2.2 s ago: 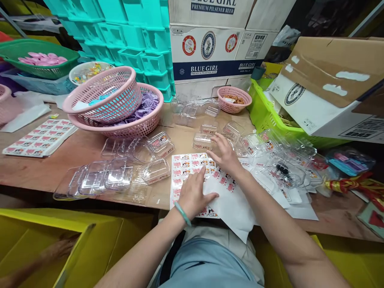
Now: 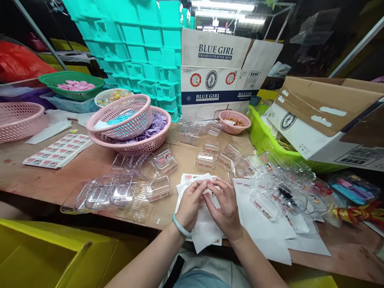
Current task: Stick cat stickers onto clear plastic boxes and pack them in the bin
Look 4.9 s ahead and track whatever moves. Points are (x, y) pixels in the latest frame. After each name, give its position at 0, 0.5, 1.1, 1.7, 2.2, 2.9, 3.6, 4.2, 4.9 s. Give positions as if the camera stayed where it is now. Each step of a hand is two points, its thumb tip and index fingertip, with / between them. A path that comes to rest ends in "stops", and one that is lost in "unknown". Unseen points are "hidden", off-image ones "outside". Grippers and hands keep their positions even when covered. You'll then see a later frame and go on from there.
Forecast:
clear plastic box: hidden hidden hidden (206, 135) (209, 149) (206, 188) (203, 189) stops
clear plastic box: hidden hidden (190, 141) (190, 137) (180, 146) stops
pink cat sticker: (210, 187) (215, 143) (205, 125) (210, 135) (218, 149) (211, 195) (205, 194) stops
left hand: (209, 182)/(214, 182) (198, 176)/(197, 171) (194, 167)/(185, 148) (199, 150)/(201, 138) (198, 164)/(211, 141) (199, 190)/(203, 181) stops
right hand: (210, 193)/(212, 182) (212, 146)/(216, 142) (197, 131)/(206, 122) (204, 137)/(212, 128) (218, 147)/(220, 145) (217, 190)/(216, 192) (211, 186)/(211, 189) stops

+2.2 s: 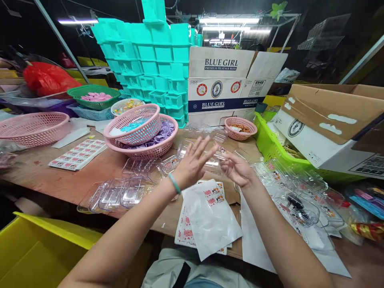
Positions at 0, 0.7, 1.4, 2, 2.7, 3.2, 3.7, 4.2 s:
clear plastic box: (214, 155) (210, 194) (207, 195) (207, 195) (207, 195) (208, 195) (212, 199) (237, 157)
pink cat sticker: (223, 156) (215, 200) (209, 200) (210, 200) (209, 200) (210, 200) (213, 205) (236, 161)
left hand: (203, 170)/(215, 148) (204, 196)/(208, 187) (204, 194)/(209, 187) (204, 195)/(210, 188) (204, 195)/(210, 188) (210, 199)/(210, 188) (212, 207)/(215, 190) (204, 201)/(199, 188)
right hand: (223, 153)/(225, 151) (221, 196)/(221, 199) (215, 192)/(216, 195) (215, 193)/(215, 197) (215, 192)/(215, 196) (214, 194)/(214, 198) (221, 206)/(219, 184) (236, 159)/(243, 151)

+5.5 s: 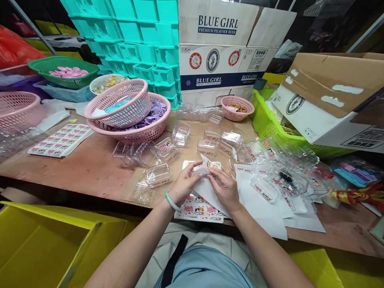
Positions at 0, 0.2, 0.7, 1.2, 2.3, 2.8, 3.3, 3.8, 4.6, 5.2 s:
clear plastic box: (181, 134) (181, 134) (181, 134) (181, 134) (181, 134) (181, 134) (181, 134) (181, 134) (191, 150) (202, 179)
white sticker backing sheet: (210, 188) (210, 188) (209, 184) (211, 191) (201, 198) (207, 193) (202, 194) stops
pink cat sticker: hidden hidden hidden hidden (204, 173) (216, 167) (205, 171) (196, 123) (208, 144) (206, 180)
left hand: (204, 173)/(203, 162) (203, 173)/(202, 162) (205, 172)/(203, 162) (204, 171)/(202, 158) (191, 173)/(199, 163) (194, 183)/(200, 176) (207, 165)/(210, 163) (190, 162)/(191, 160) (180, 156)/(177, 148) (194, 181)/(194, 171)
right hand: (209, 176)/(206, 171) (211, 173)/(208, 172) (214, 171)/(211, 171) (213, 170)/(212, 173) (199, 177)/(205, 173) (219, 164)/(219, 168) (206, 174)/(206, 165) (196, 133)/(197, 123) (203, 151)/(213, 133) (208, 176)/(210, 180)

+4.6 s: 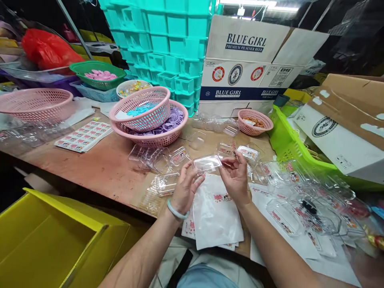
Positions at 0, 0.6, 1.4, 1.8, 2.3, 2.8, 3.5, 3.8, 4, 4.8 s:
clear plastic box: (207, 164) (217, 198) (216, 200) (220, 200) (244, 191) (247, 194) stops
white sticker backing sheet: (216, 212) (216, 212) (216, 212) (216, 212) (216, 212) (211, 217) (214, 221) (214, 225) (213, 208) (214, 203)
pink cat sticker: (227, 161) (223, 200) (218, 202) (220, 201) (241, 195) hidden hidden hidden hidden hidden
pink cat sticker: (222, 198) (222, 198) (222, 198) (222, 198) (222, 198) (221, 206) (223, 206) (225, 206) (250, 194) (213, 163)
left hand: (197, 169)/(194, 160) (209, 199)/(208, 186) (211, 202)/(209, 187) (215, 201)/(209, 187) (204, 203)/(202, 195) (193, 215)/(188, 207) (209, 228)/(211, 216) (208, 230)/(213, 215) (205, 220)/(208, 208) (199, 179)/(201, 174)
right hand: (220, 167)/(233, 150) (226, 197)/(226, 200) (219, 199)/(221, 205) (227, 199)/(242, 183) (252, 204)/(261, 188) (229, 246)/(219, 238) (216, 216)/(218, 206) (224, 209)/(221, 205) (259, 193)/(255, 190) (217, 159)/(215, 161)

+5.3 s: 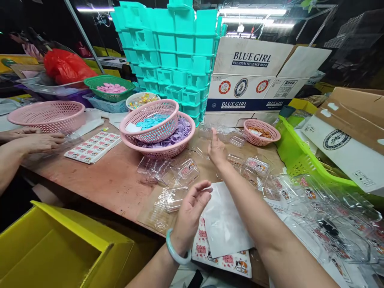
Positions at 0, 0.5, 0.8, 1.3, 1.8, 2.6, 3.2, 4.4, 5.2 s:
clear plastic box: (203, 150) (216, 203) (218, 212) (218, 213) (218, 214) (232, 213) (275, 200) hidden hidden
white sticker backing sheet: (227, 220) (227, 220) (227, 220) (227, 220) (227, 220) (227, 220) (228, 218) (303, 272) (300, 270)
pink cat sticker: (224, 188) (225, 202) (226, 211) (221, 220) (221, 220) (238, 223) (278, 206) hidden hidden
stack of clear plastic boxes: (305, 240) (305, 240) (305, 240) (305, 240) (305, 240) (305, 240) (305, 240) (305, 240) (336, 225)
left hand: (208, 191)/(207, 180) (213, 206)/(212, 197) (211, 206)/(216, 202) (210, 206)/(217, 203) (217, 215)/(216, 204) (217, 229)/(214, 206) (218, 249)/(220, 228) outside/(313, 263) outside/(312, 261)
right hand: (209, 145)/(213, 132) (225, 223)/(222, 208) (233, 215)/(230, 216) (226, 219)/(228, 225) (221, 218)/(224, 224) (251, 230)/(245, 203) (274, 211)/(268, 197) (332, 235)/(340, 218) (337, 244)/(343, 212)

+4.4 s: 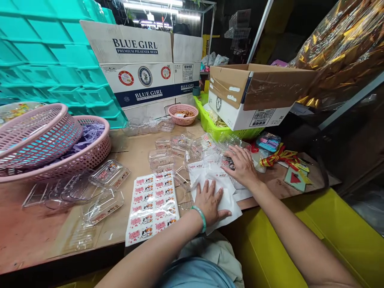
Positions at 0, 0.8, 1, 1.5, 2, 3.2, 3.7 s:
white sticker backing sheet: (216, 198) (215, 199) (219, 191) (214, 189) stops
stack of clear plastic boxes: (223, 164) (219, 158) (221, 159) (156, 190) (156, 192) (168, 193) (198, 189)
left hand: (231, 213)/(221, 189) (227, 214)/(220, 189) (221, 189)/(219, 176) (147, 178)/(145, 171) (168, 173)/(166, 175) (170, 167)/(175, 170) (199, 162)/(202, 167)
right hand: (223, 167)/(224, 153) (223, 170)/(221, 149) (220, 169)/(227, 146) (164, 203)/(163, 175) (180, 167)/(180, 161) (221, 148)/(237, 137) (225, 147)/(233, 142)

